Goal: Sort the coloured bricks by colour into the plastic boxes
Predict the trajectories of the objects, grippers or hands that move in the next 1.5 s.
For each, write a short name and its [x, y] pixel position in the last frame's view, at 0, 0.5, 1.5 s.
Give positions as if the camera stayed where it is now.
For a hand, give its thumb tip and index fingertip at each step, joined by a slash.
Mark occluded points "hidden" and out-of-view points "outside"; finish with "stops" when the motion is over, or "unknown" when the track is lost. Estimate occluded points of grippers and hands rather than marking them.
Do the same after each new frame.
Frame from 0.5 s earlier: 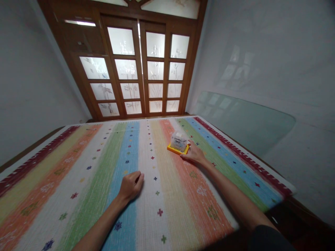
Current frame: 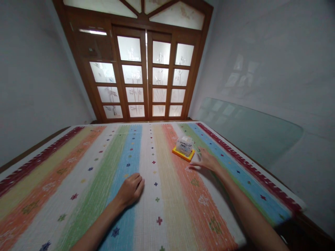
left hand: [144, 180]/[142, 188] [146, 179]/[148, 170] [150, 192]/[152, 175]
right hand: [190, 163]/[195, 149] [167, 176]/[167, 167] [160, 190]/[159, 172]

